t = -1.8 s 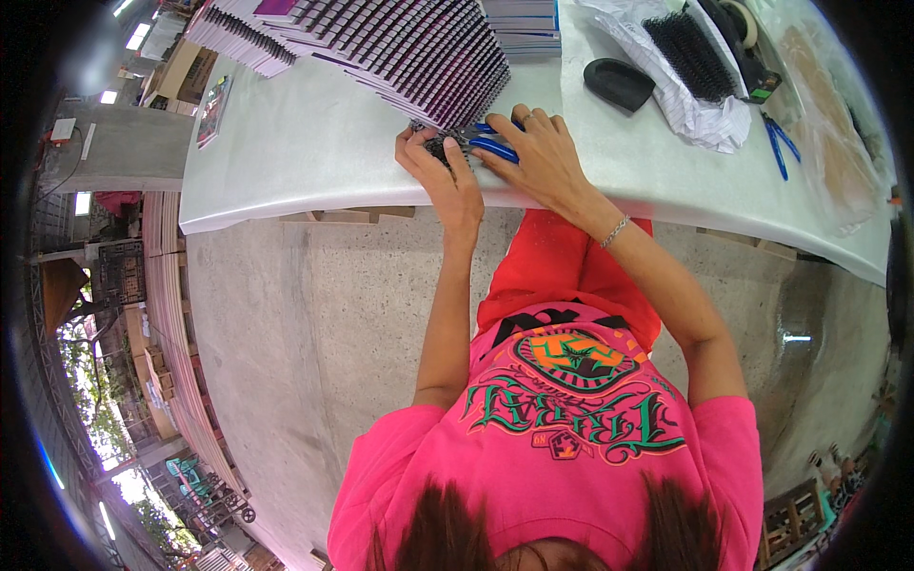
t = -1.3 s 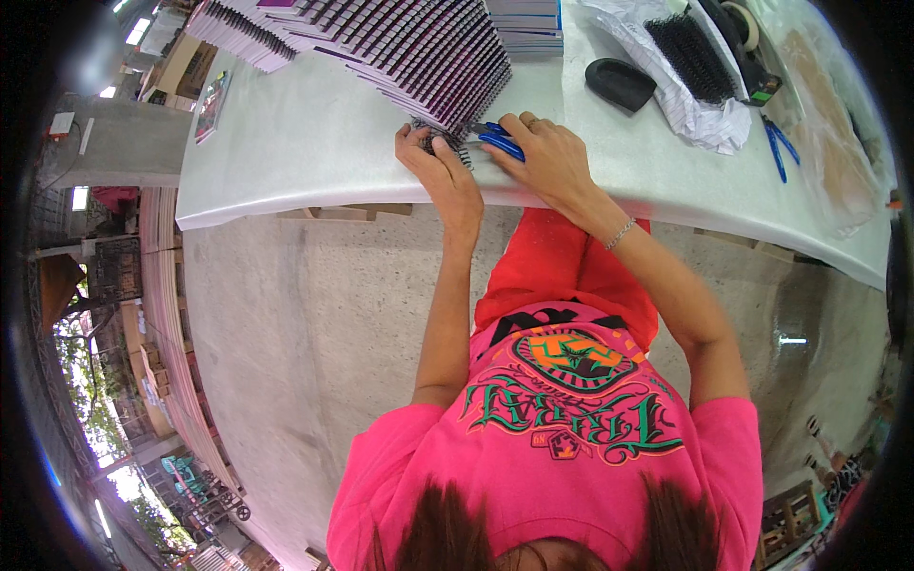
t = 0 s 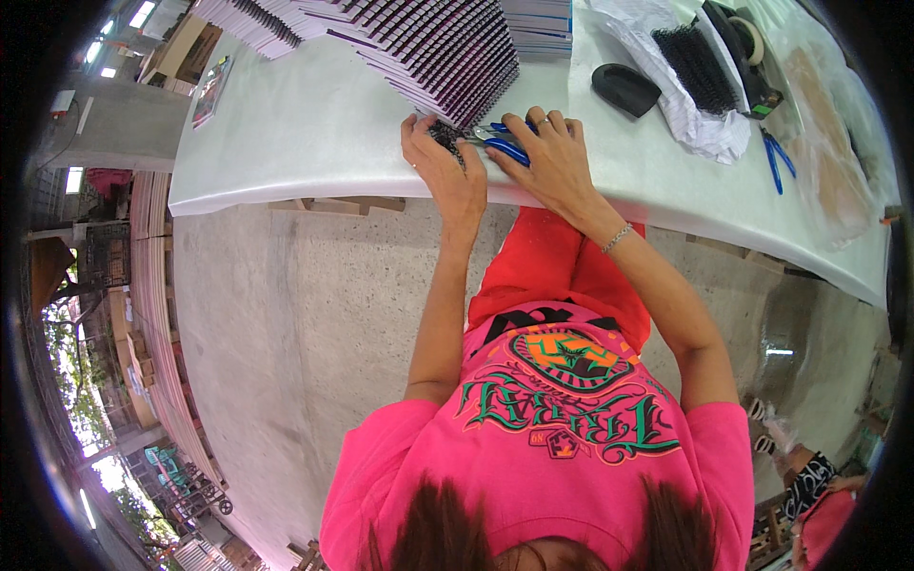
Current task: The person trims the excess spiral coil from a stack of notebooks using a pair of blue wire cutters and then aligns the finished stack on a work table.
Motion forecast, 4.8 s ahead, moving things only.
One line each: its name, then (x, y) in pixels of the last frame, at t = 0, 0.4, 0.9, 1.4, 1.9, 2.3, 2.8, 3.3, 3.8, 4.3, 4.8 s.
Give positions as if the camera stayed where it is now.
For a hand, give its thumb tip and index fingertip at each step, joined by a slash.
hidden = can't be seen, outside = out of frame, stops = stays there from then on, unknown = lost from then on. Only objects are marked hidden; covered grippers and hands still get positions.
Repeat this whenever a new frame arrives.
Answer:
blue-handled wire cutters: (497, 138) (495, 139) (503, 141) (501, 140) (495, 140) (501, 141) (497, 138) (494, 139) (567, 107) (573, 117) (573, 117)
bunch of black spiral coil offcuts: (446, 138) (454, 143) (449, 142) (450, 143) (446, 141) (444, 140) (441, 137) (433, 133) (424, 131) (398, 122) (388, 108)
left hand: (462, 143)/(432, 118) (473, 144)/(446, 125) stops
right hand: (493, 152)/(509, 125) (490, 149)/(506, 128) (500, 154)/(515, 128) (497, 153)/(512, 126) (491, 152)/(506, 128) (500, 155)/(515, 135) (495, 152)/(507, 128) (493, 151)/(514, 133) (526, 131)/(537, 93) (565, 148)/(571, 112) (582, 162)/(586, 132)

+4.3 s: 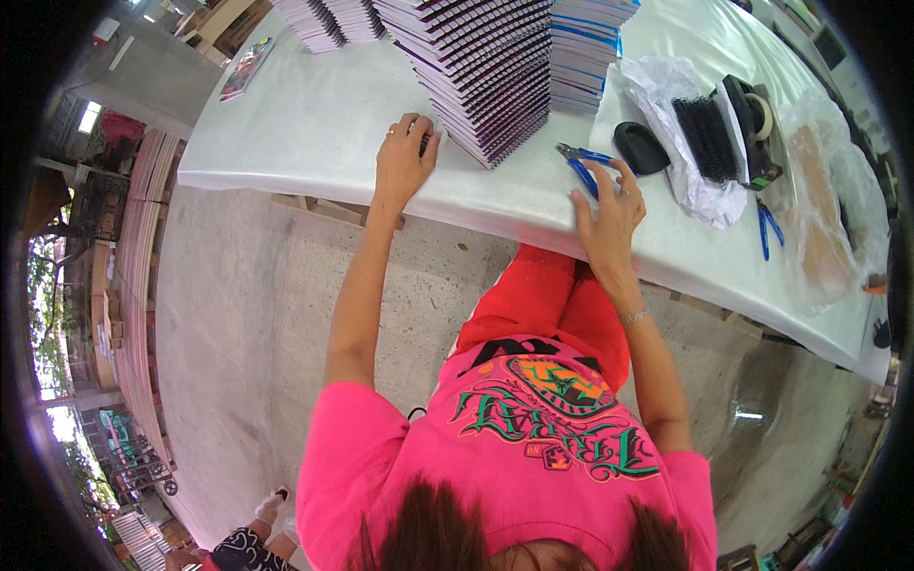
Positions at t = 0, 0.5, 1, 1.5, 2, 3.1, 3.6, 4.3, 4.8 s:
blue-handled wire cutters: (584, 163) (584, 163) (584, 163) (584, 163) (584, 163) (584, 163) (584, 163) (585, 166) (594, 128)
bunch of black spiral coil offcuts: (426, 143) (419, 127) (423, 180) (575, 272) hidden hidden hidden hidden hidden
left hand: (437, 136)/(429, 128) (426, 120)/(421, 113) (409, 146)/(413, 130) (593, 263)/(607, 243) (616, 280)/(626, 261) unknown
right hand: (577, 196)/(588, 164) (590, 211)/(599, 185) (547, 209)/(520, 206) (601, 223)/(557, 209) (626, 239)/(592, 225) (875, 182)/(881, 196) (651, 151)/(656, 125) (583, 181)/(603, 159) (613, 111)/(570, 105)

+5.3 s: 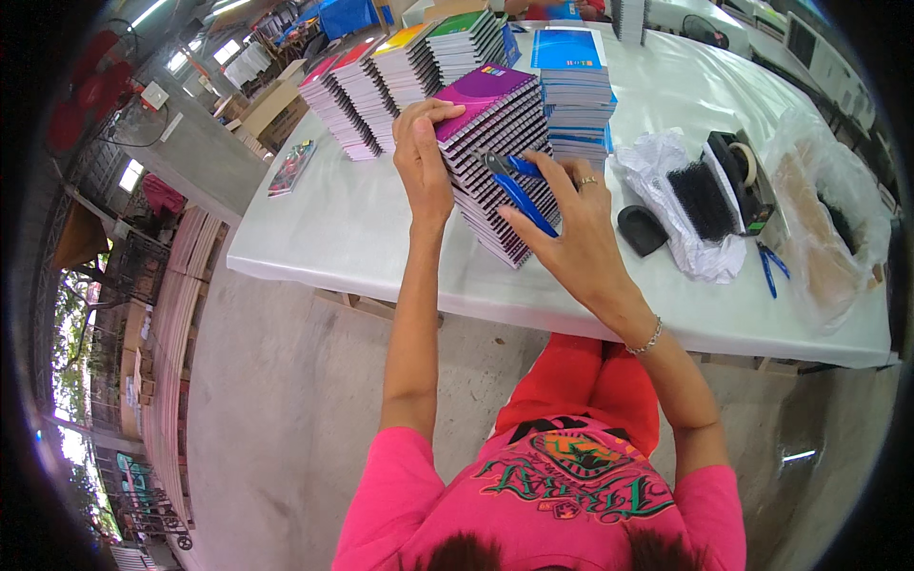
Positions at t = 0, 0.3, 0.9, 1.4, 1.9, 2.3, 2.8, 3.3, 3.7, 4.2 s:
blue-handled wire cutters: (514, 181) (502, 173) (490, 197) (495, 180) (504, 189) (502, 194) (508, 194) (495, 208) (510, 202) (514, 206)
right hand: (509, 215)/(531, 156) (492, 203)/(516, 148) (488, 198)/(500, 180) (492, 210)/(516, 160) (492, 211)/(510, 181) (490, 210)/(500, 192) (496, 221)/(522, 175) (493, 217)/(508, 185) (495, 226)/(521, 182) (499, 224)/(515, 197)

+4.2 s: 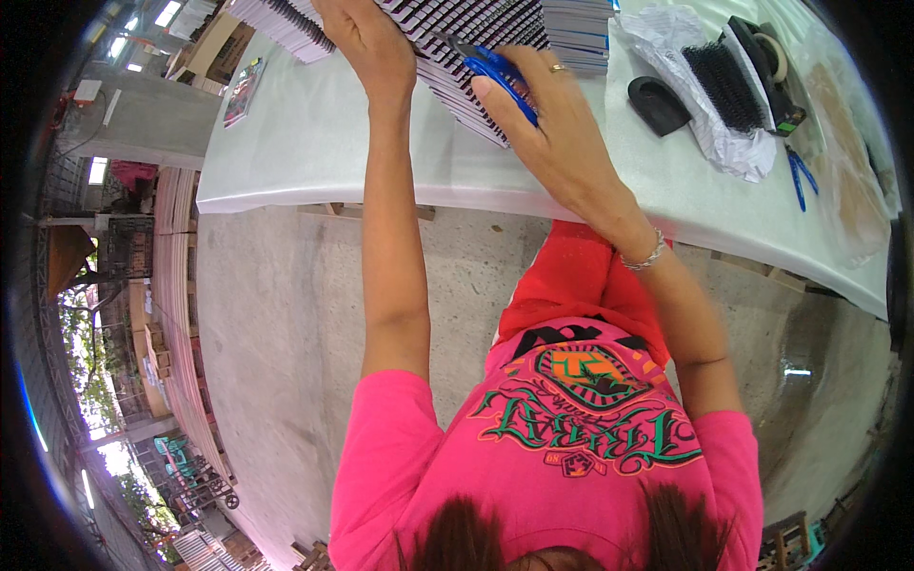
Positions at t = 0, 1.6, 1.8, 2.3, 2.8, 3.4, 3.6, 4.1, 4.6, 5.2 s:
blue-handled wire cutters: (493, 69) (498, 83) (499, 83) (505, 91) (491, 113) (500, 112) (512, 101) (507, 100) (512, 104) (509, 110)
right hand: (474, 93)/(493, 59) (486, 102)/(496, 78) (483, 112)/(509, 63) (489, 112)/(506, 80) (487, 112)/(482, 106) (496, 111)/(489, 112) (502, 124)/(521, 82) (494, 123)/(510, 85) (501, 128)/(520, 84) (506, 121)/(505, 117)

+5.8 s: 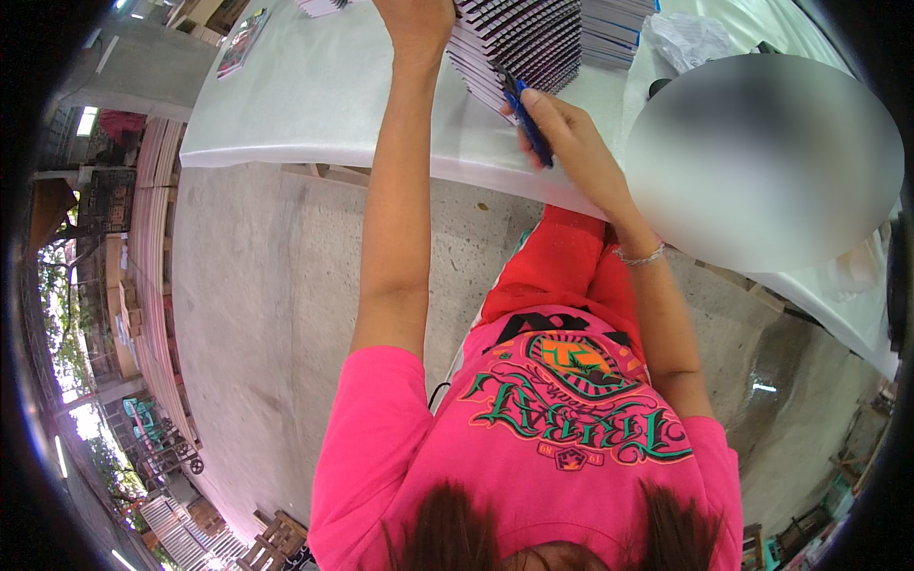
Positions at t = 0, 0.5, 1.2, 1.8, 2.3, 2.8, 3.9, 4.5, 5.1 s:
blue-handled wire cutters: (523, 110) (537, 94) (537, 98) (543, 102) (534, 120) (545, 111) (534, 139) (544, 121) (552, 119)
right hand: (516, 112)/(516, 99) (521, 114)/(543, 77) (523, 117)/(544, 82) (528, 120)/(549, 85) (525, 123)/(525, 116) (529, 129)/(549, 94) (538, 114)/(526, 137) (531, 138)/(551, 104) (540, 132)/(552, 111)

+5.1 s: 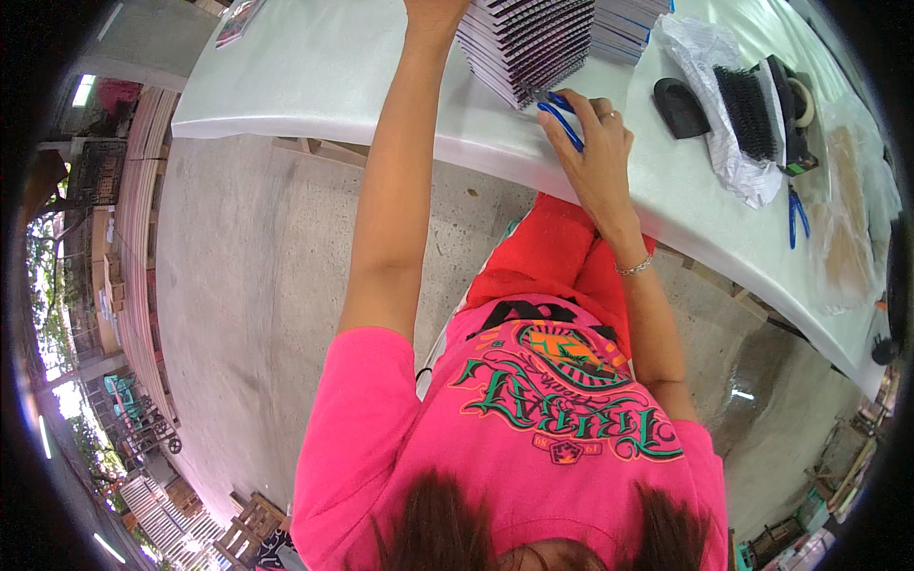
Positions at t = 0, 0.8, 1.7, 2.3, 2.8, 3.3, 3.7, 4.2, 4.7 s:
right hand: (542, 118)/(556, 99) (536, 118)/(551, 111) (542, 127)/(563, 105) (539, 133)/(562, 104) (541, 124)/(562, 126) (543, 135)/(568, 108) (541, 131)/(561, 109) (551, 134)/(572, 112) (542, 133)/(562, 107)

